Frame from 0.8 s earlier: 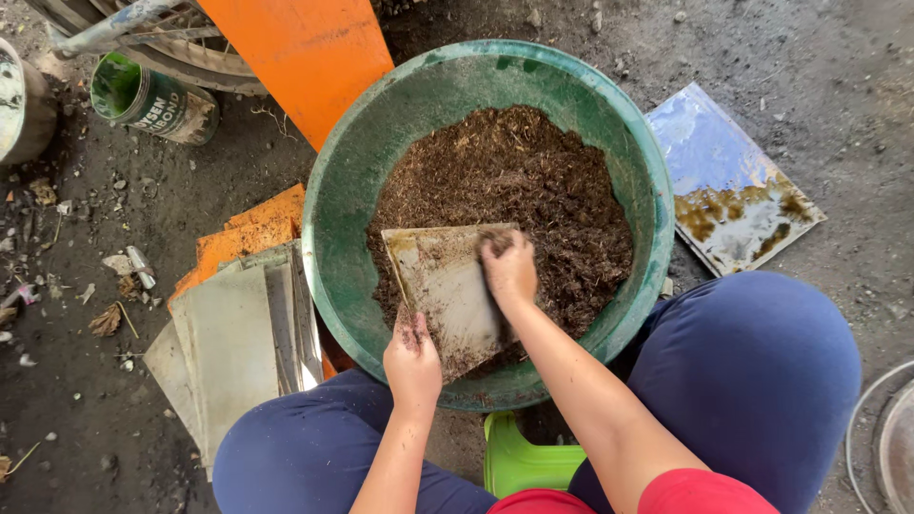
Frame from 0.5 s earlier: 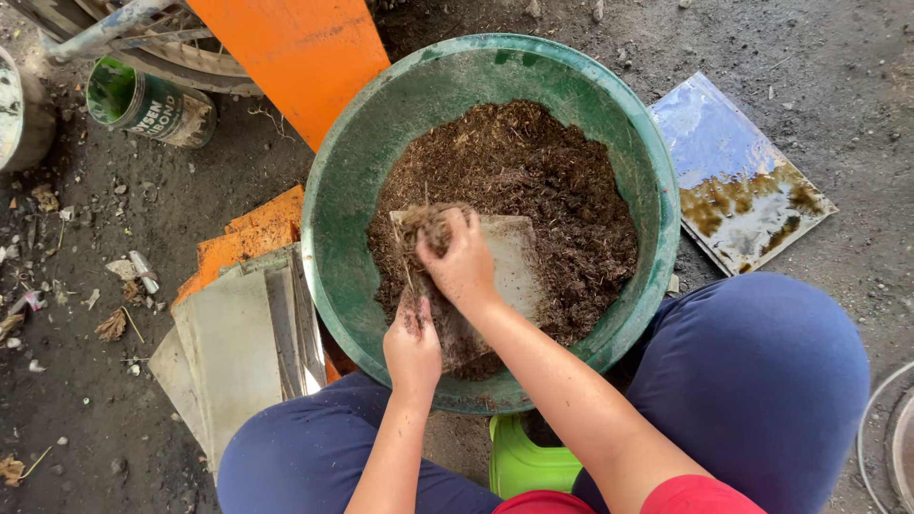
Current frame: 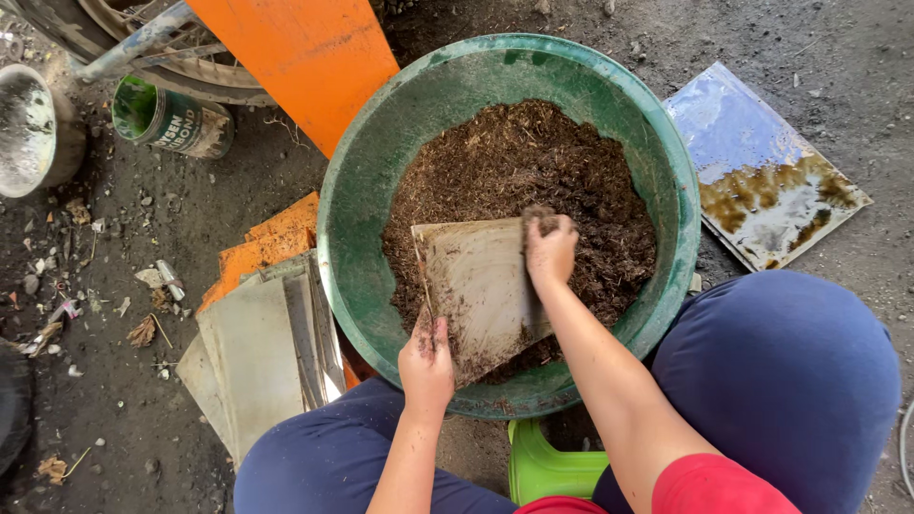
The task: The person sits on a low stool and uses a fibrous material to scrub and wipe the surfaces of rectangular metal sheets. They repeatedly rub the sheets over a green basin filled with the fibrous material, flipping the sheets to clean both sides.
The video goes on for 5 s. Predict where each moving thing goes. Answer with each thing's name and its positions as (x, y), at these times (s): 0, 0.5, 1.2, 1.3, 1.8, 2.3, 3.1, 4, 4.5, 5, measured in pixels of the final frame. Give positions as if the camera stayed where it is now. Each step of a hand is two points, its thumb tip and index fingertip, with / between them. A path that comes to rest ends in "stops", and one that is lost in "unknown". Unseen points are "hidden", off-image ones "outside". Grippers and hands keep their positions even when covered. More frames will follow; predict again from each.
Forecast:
gray rectangular metal sheet: (483, 293) (483, 285) (483, 281) (489, 287) (468, 279) (464, 284) (458, 297) (471, 281) (487, 290) (453, 323)
wad of brown fiber: (540, 223) (425, 254) (434, 260) (437, 230) (464, 309) (454, 294) (519, 315) (443, 326) (430, 257) (498, 258)
left hand: (441, 324)/(439, 313) (427, 303)/(433, 314) (409, 296)/(433, 308) (422, 302)/(439, 318) (383, 293)/(410, 298) (396, 297)/(402, 290) (397, 312)/(401, 303) (400, 304)/(414, 296) (444, 327)/(434, 304) (440, 380)/(429, 350)
right hand: (528, 219)/(550, 219) (420, 268)/(432, 241) (429, 284)/(435, 252) (425, 255)/(433, 224) (461, 327)/(462, 300) (441, 305)/(467, 283) (512, 328)/(534, 308) (443, 349)/(444, 312) (419, 271)/(437, 248) (484, 262)/(495, 259)

